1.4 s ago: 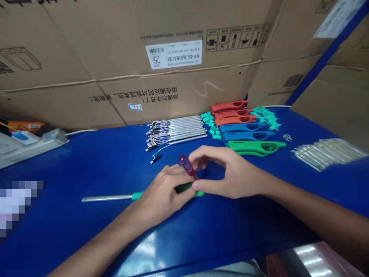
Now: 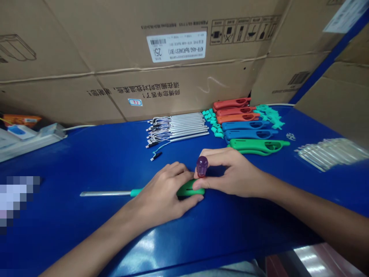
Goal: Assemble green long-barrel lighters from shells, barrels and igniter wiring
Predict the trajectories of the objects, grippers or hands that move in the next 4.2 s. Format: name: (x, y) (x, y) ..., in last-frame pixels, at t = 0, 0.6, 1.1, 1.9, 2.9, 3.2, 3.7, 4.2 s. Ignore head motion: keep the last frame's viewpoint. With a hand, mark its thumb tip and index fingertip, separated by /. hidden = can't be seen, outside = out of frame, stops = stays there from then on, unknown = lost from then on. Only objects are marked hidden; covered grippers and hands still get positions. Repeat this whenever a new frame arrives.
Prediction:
purple-handled screwdriver: (201, 169) (202, 168) (201, 165) (205, 166) (204, 177) (223, 162) (234, 171) (220, 182)
assembled green long-barrel lighter: (161, 190) (161, 191) (161, 191) (161, 190) (161, 190) (160, 190) (162, 184) (163, 171)
left hand: (200, 193)/(197, 186) (201, 195)/(198, 187) (201, 196)/(197, 188) (202, 197)/(198, 185) (202, 196)/(195, 192) (201, 197)/(197, 185) (181, 191)/(176, 182) (178, 177)/(181, 165)
right hand: (192, 187)/(201, 183) (190, 183)/(208, 183) (189, 185)/(200, 181) (197, 182)/(202, 180) (185, 188)/(209, 191) (193, 165)/(221, 178) (205, 150)/(209, 156) (195, 184)/(192, 159)

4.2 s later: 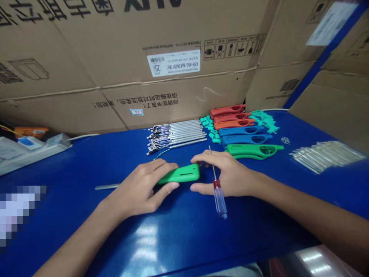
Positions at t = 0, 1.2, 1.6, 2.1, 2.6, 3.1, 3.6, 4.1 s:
purple-handled screwdriver: (217, 187) (208, 189) (213, 161) (206, 193) (204, 219) (203, 223) (199, 218) (203, 199)
assembled green long-barrel lighter: (163, 178) (165, 182) (163, 147) (158, 173) (162, 182) (165, 184) (163, 178) (162, 159)
left hand: (177, 183)/(180, 172) (185, 192)/(183, 168) (174, 178)/(168, 190) (162, 154)/(174, 160) (176, 166)/(157, 186) (182, 167)/(160, 188) (180, 161)/(157, 186) (165, 149)/(162, 159)
right hand: (193, 189)/(191, 165) (190, 186)/(189, 177) (193, 162)/(199, 154) (186, 189)/(180, 169) (184, 210)/(170, 178) (198, 198)/(179, 187) (191, 195)/(175, 180) (189, 173)/(183, 148)

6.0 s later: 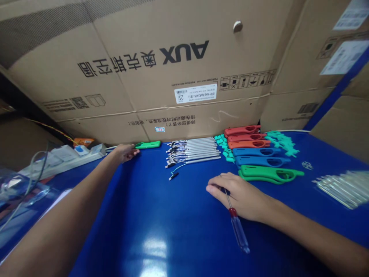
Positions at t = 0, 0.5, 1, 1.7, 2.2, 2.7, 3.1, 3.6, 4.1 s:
purple-handled screwdriver: (234, 214) (236, 211) (236, 182) (219, 181) (275, 140) (327, 134) (308, 166) (267, 185) (229, 171)
green lighter shell half: (271, 173) (271, 173) (271, 173) (271, 173) (271, 173) (271, 173) (267, 173) (218, 196) (188, 196)
green lighter shell half: (271, 171) (271, 171) (271, 171) (271, 171) (271, 171) (271, 171) (267, 170) (218, 192) (189, 193)
right hand: (208, 188)/(207, 191) (209, 184)/(215, 195) (203, 193)/(223, 201) (204, 190)/(209, 187) (258, 141)/(270, 154) (313, 144)/(328, 152) (297, 174)/(315, 174) (249, 188)/(253, 193) (211, 171)/(214, 187)

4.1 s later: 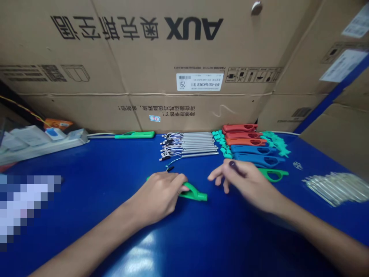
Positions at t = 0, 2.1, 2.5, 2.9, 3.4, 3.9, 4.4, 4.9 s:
purple-handled screwdriver: (234, 167) (228, 180) (222, 185) (222, 195) (220, 201) (221, 199) (225, 201) (223, 181)
green lighter shell half: (186, 192) hidden (181, 178) (184, 182) (191, 186) (190, 183) (197, 192) (186, 177)
green lighter shell half: (187, 189) hidden (185, 179) (188, 182) (194, 184) (193, 183) (202, 190) (215, 179)
right hand: (215, 166)/(215, 183) (226, 185)/(221, 181) (219, 189)/(211, 188) (218, 198)/(210, 196) (214, 203)/(206, 203) (214, 202)/(207, 201) (216, 201)/(210, 204) (221, 187)/(219, 183)

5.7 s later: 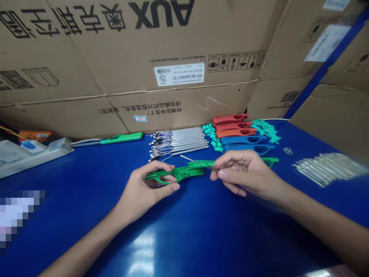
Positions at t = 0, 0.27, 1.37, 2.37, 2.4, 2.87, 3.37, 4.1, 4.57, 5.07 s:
purple-handled screwdriver: (210, 168) (211, 168) (204, 192) (214, 183) (214, 183) (212, 182) (215, 179) (217, 192) stops
green lighter shell half: (175, 174) (187, 190) (191, 203) (191, 203) (191, 203) (191, 201) (188, 196) stops
green lighter shell half: (203, 165) (204, 166) (187, 180) stops
left hand: (180, 186)/(174, 174) (185, 207)/(183, 178) (179, 189)/(184, 188) (167, 176)/(173, 174) (167, 176)/(173, 175) (177, 202)/(180, 196) (174, 194)/(177, 196) (174, 197)/(178, 192) (172, 194)/(174, 196) (172, 190)/(174, 195)
right hand: (218, 173)/(214, 169) (218, 175)/(214, 171) (205, 201)/(203, 196) (211, 184)/(206, 189) (211, 184)/(206, 189) (208, 183)/(200, 184) (212, 186)/(209, 184) (219, 191)/(215, 197) (217, 189)/(214, 196) (216, 188)/(217, 196)

